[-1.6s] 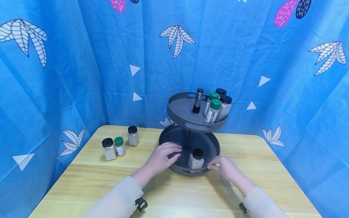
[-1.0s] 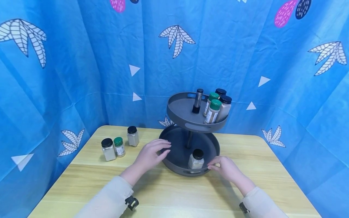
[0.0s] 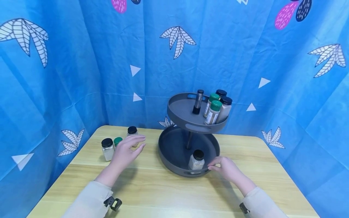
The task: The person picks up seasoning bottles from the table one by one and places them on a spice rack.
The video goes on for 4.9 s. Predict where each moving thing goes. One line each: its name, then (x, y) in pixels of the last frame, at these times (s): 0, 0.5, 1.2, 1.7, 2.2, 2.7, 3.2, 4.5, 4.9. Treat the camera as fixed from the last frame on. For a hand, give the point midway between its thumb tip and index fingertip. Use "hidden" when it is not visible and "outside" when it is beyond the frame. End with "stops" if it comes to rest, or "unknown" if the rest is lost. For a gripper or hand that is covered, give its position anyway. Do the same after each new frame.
square spice jar with black lid: (108, 150) (108, 150) (108, 150) (108, 150) (112, 151) (112, 151) (111, 151) (112, 155) (115, 155)
left hand: (143, 143) (130, 141) (118, 142) (113, 143) (109, 143) (109, 143) (108, 143) (108, 145) (111, 145)

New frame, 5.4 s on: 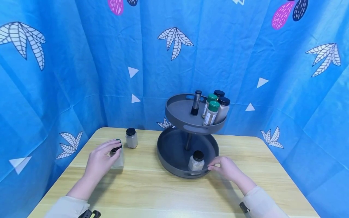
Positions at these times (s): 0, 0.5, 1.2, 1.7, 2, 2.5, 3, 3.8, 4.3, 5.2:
square spice jar with black lid: (118, 157) (125, 158) (139, 156) (151, 157) (158, 158) (168, 158) (174, 157) (179, 156) (181, 158) (183, 162)
left hand: (117, 147) (125, 148) (139, 148) (152, 149) (159, 149) (169, 149) (175, 149) (181, 149) (183, 149) (186, 155)

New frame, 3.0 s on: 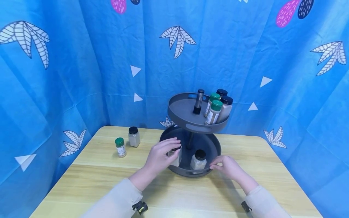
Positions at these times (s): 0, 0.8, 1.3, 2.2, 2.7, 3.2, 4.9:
square spice jar with black lid: (176, 156) (181, 155) (183, 157) (185, 161) stops
left hand: (178, 148) (183, 148) (186, 148) (188, 154) (189, 156) (189, 159) (182, 158)

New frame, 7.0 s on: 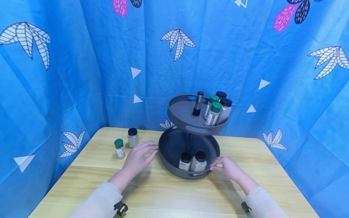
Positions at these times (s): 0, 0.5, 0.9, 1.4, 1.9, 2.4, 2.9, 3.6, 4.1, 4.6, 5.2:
left hand: (155, 150) (148, 147) (142, 146) (134, 144) (129, 143) (124, 142) (121, 142) stops

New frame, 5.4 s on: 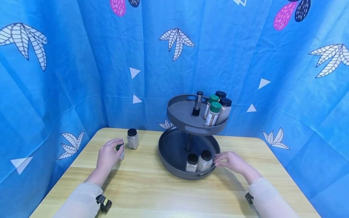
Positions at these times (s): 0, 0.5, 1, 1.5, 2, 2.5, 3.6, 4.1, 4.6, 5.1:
small spice bottle with green lid: (121, 151) (121, 153) (124, 154) (128, 154) (136, 154) (145, 153) (164, 155) (170, 156) (176, 159) (179, 161)
left hand: (120, 144) (121, 145) (123, 146) (129, 146) (136, 146) (146, 145) (167, 147) (174, 148) (179, 151) (182, 155)

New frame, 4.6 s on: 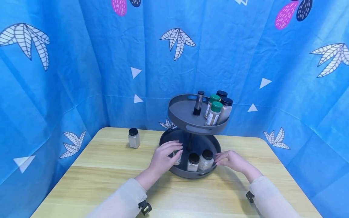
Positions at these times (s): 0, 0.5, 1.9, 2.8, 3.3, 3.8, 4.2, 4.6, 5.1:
small spice bottle with green lid: (177, 158) (181, 161) stops
left hand: (180, 150) (184, 155) (184, 162) (182, 162) (182, 162) (180, 162) (178, 163) (172, 160) (164, 154)

